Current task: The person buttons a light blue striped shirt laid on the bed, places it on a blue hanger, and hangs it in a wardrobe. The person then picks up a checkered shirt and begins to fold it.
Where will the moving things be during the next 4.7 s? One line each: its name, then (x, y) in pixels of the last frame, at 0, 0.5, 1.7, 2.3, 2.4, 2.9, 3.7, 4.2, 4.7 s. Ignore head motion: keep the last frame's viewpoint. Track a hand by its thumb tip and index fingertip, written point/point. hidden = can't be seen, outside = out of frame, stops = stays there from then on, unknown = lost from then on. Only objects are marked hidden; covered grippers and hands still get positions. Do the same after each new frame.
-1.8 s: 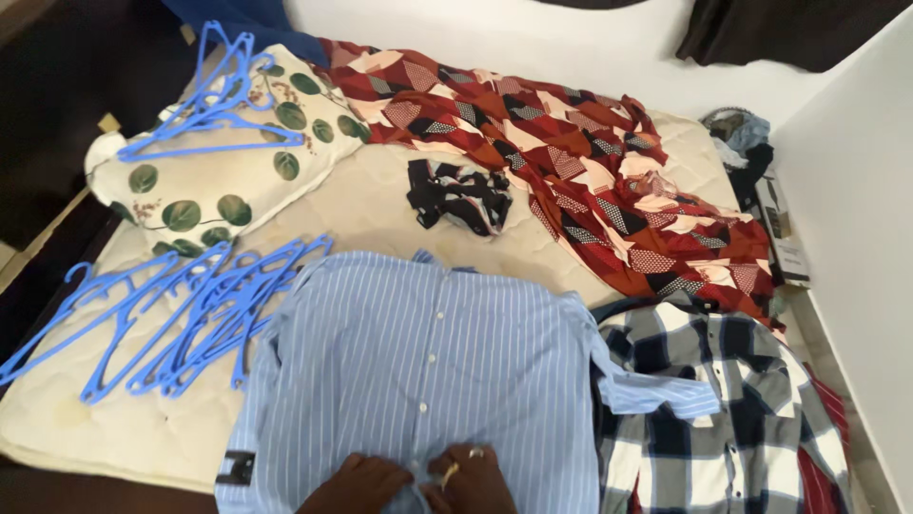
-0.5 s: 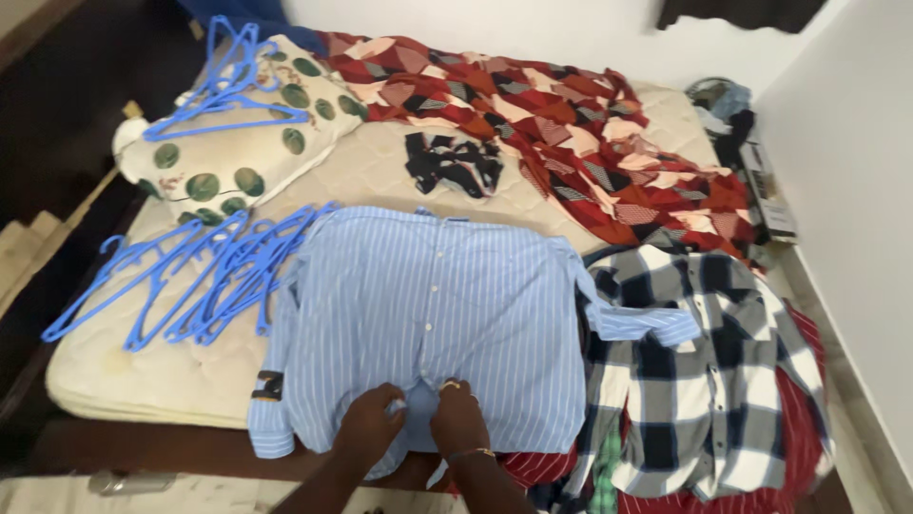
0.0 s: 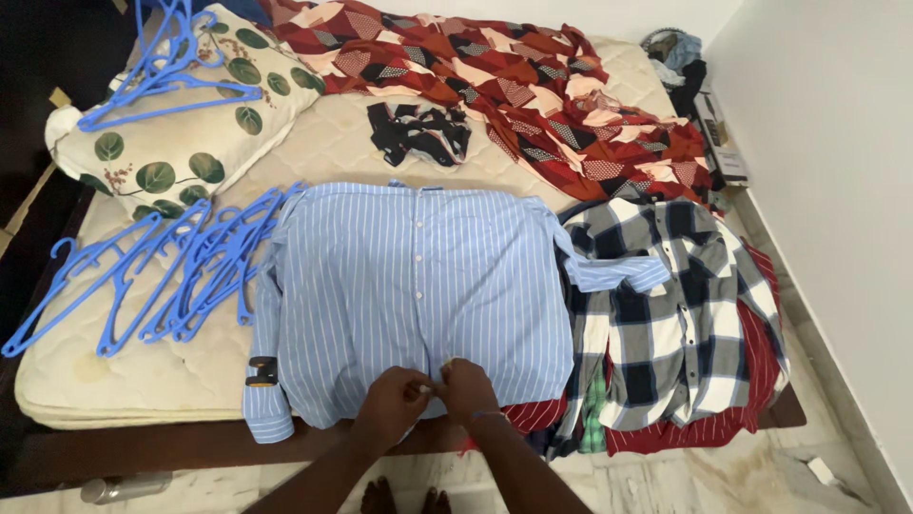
light blue striped shirt on a blue hanger: (419, 297) (416, 306) (422, 304) (416, 305) (416, 304) (423, 306) (417, 311) (415, 300) (421, 320)
left hand: (428, 395)/(428, 384) (413, 395)/(415, 388) (424, 387)/(423, 399) (422, 389)/(418, 401) (424, 388)/(419, 402) (422, 402)/(417, 398) (371, 356)/(373, 352) (364, 357)/(365, 330) (380, 331)/(381, 333)
right hand: (432, 383)/(449, 382) (428, 388)/(434, 386) (429, 394)/(432, 395) (422, 402)/(432, 398) (421, 401)/(431, 397) (436, 399)/(432, 398) (476, 325)/(472, 324) (447, 324)/(455, 326) (444, 302)/(434, 298)

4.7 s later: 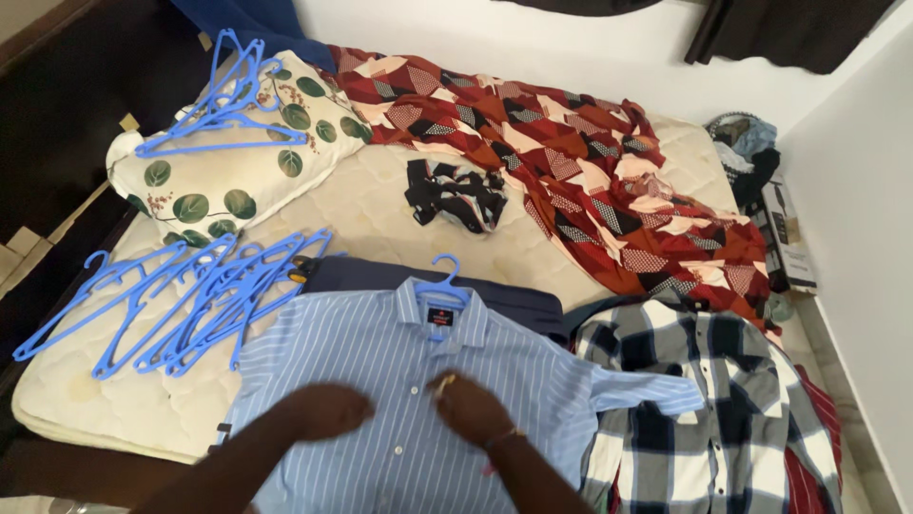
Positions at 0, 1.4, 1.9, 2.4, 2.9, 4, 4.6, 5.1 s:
light blue striped shirt on a blue hanger: (411, 414) (224, 298) outside hidden hidden hidden hidden hidden
left hand: (364, 419)/(366, 418) (98, 221)/(20, 98) unknown
right hand: (438, 399)/(430, 391) (322, 163)/(254, 106) outside unknown

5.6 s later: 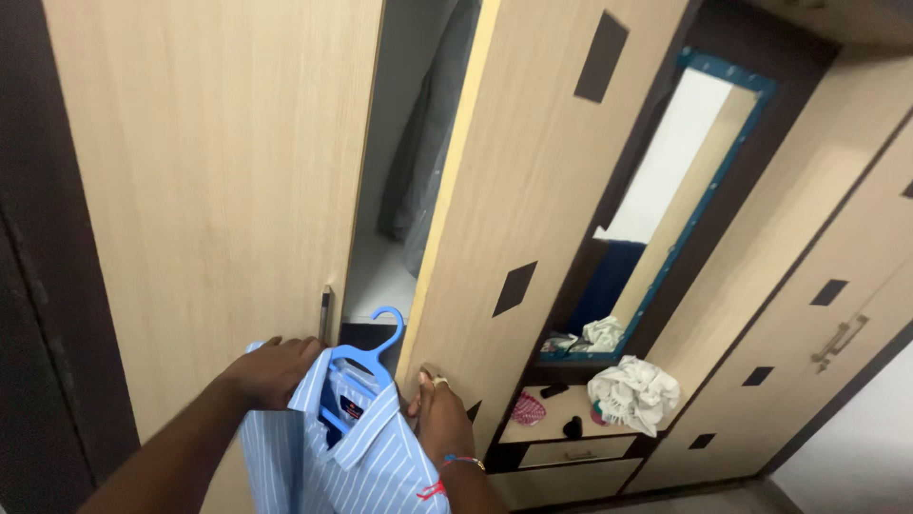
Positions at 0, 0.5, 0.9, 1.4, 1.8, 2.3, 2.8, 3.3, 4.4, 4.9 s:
light blue striped shirt on a blue hanger: (342, 468) (377, 464) (381, 461) (317, 456) (273, 468) (276, 453) (293, 484) (275, 497) (379, 244) (393, 61)
wooden wardrobe door with dark squares: (525, 243) (551, 242) (585, 229) outside stops
plain wooden wardrobe door with dark edge strip: (207, 228) (207, 228) (207, 228) (207, 228) (84, 199) (94, 195) (113, 244) (129, 281) hidden hidden
left hand: (318, 388)/(324, 352) (358, 399)/(367, 352) (351, 402)/(380, 353) (277, 341)/(267, 315) (272, 350)/(270, 325) (269, 338)/(272, 342) (262, 340)/(263, 346) (205, 385)/(195, 401) (279, 168)/(277, 42) outside
right hand: (427, 371)/(420, 403) (457, 378)/(472, 391) (453, 453)/(441, 357) (375, 467)/(388, 401) (321, 445)/(335, 389) (329, 427)/(337, 375) (356, 416)/(356, 373) (360, 411)/(340, 378) (490, 193)/(510, 85) (505, 71)/outside

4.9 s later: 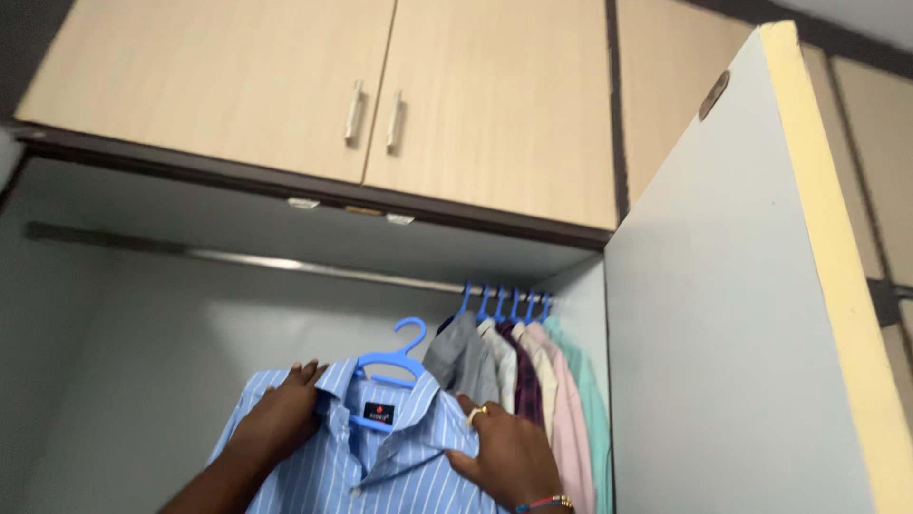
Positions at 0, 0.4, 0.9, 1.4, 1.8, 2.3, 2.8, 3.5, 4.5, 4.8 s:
light blue striped shirt on a blue hanger: (364, 464) (409, 412) (423, 378) (444, 383) (435, 399) (406, 421) (424, 393) stops
plain wooden wardrobe door with dark edge strip: (7, 160) (7, 160) (7, 160) (7, 160) (7, 160) (7, 160) (7, 160) (183, 294) (141, 189) (112, 253)
left hand: (309, 419)/(324, 365) (359, 340)/(362, 321) (380, 334)/(365, 285) (396, 336)/(406, 300) (402, 345)/(411, 299) (359, 322)/(388, 282) (300, 346)/(335, 290) (181, 235)/(211, 152) (202, 356)/(199, 239) (249, 362)/(250, 270)
right hand: (450, 456)/(461, 390) (447, 365)/(459, 315) (427, 326)/(447, 306) (440, 333)/(455, 314) (424, 333)/(446, 306) (386, 315)/(401, 277) (327, 317)/(347, 276) (179, 184)/(212, 135) (195, 183)/(262, 153) (235, 208)/(294, 195)

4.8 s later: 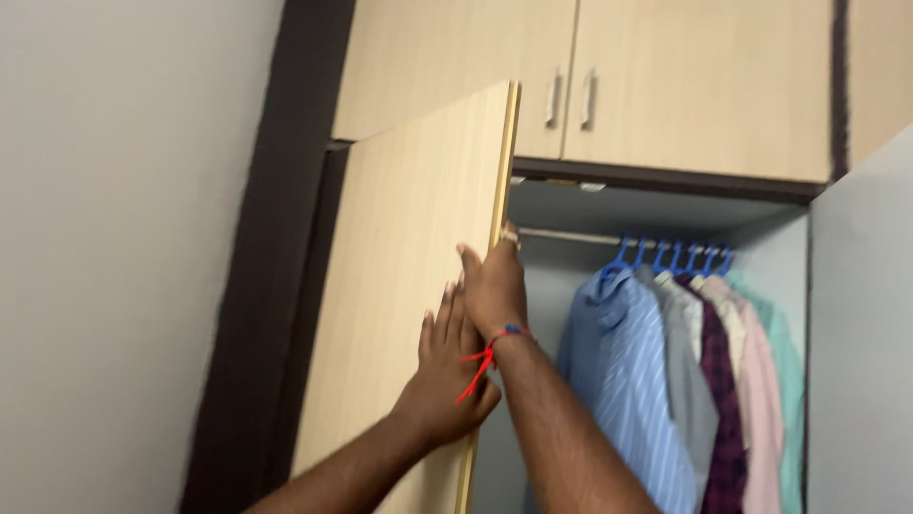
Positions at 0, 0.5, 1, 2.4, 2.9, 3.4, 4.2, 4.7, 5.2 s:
wooden wardrobe door with dark squares: (863, 350) (863, 350) (863, 350) outside (901, 362) (855, 367) (641, 330) (603, 360) (601, 344)
left hand: (483, 381)/(477, 299) (500, 357)/(494, 297) (506, 353)/(502, 312) (817, 456)/(764, 281) outside (825, 385)/(749, 256) (534, 340)/(515, 273) (510, 352)/(508, 289) (509, 321)/(511, 265)
right hand: (462, 244)/(505, 221) (485, 254)/(506, 260) (496, 273)/(511, 278) (779, 238)/(777, 200) (907, 201)/outside (744, 205)/(733, 198) (523, 270)/(524, 240) (517, 305)/(516, 277) (505, 316)/(515, 264)

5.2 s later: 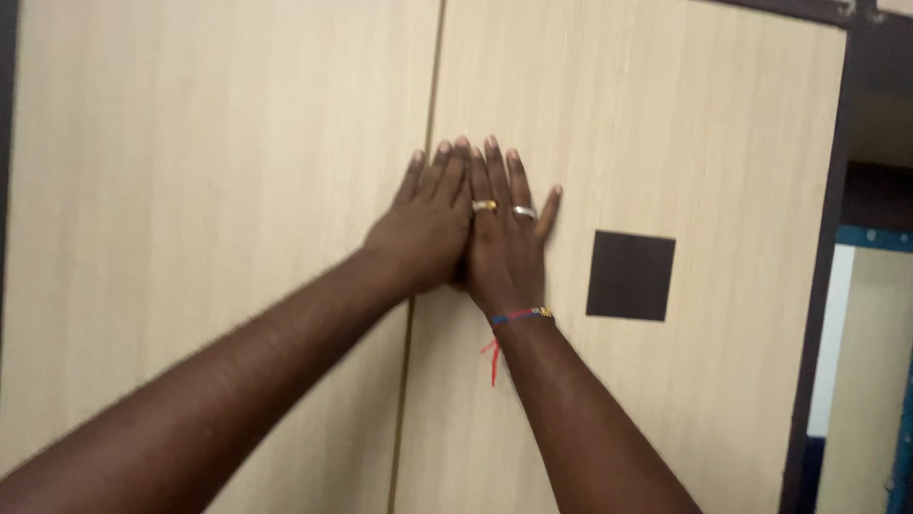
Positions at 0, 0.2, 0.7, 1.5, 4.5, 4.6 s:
wooden wardrobe door with dark squares: (628, 293) (617, 299) (621, 322) (621, 322) hidden hidden
left hand: (459, 258)/(467, 156) (452, 279)/(458, 167) (462, 311)/(484, 181) (795, 416)/(829, 279) unknown
right hand: (451, 250)/(478, 152) (443, 259)/(471, 159) (489, 264)/(493, 195) unknown

